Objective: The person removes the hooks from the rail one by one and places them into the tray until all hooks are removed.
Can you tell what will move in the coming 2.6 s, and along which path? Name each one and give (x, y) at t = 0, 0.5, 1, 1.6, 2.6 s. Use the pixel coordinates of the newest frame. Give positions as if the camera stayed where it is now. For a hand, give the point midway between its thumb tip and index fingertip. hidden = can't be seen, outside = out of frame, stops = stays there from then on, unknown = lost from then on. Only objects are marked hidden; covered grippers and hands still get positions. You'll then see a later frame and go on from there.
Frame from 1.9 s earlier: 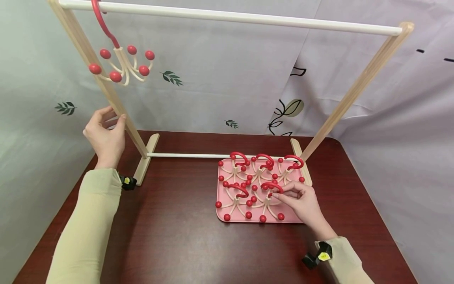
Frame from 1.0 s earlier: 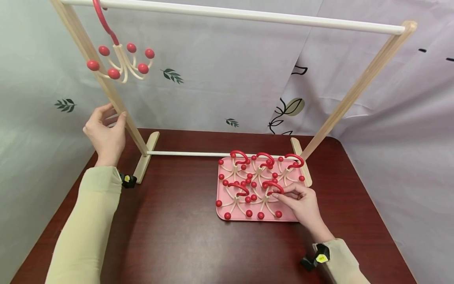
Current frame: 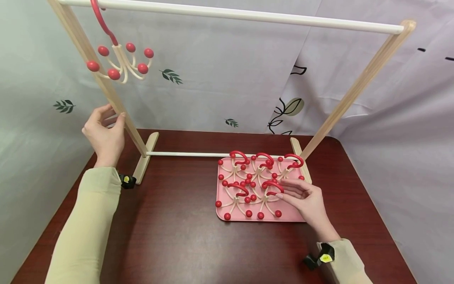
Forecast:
right hand: (280, 189) (294, 170) (287, 149) (264, 132) unknown

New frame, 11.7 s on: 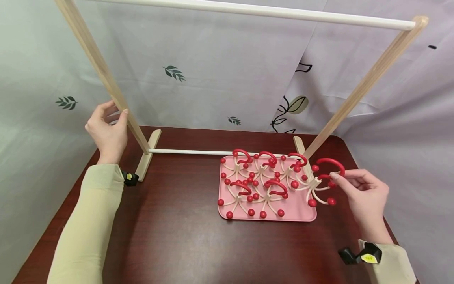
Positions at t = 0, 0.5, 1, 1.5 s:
red and cream multi-prong hook: (315, 182) (305, 195) (301, 198) hidden
right hand: (338, 176) (322, 187) (318, 190) unknown

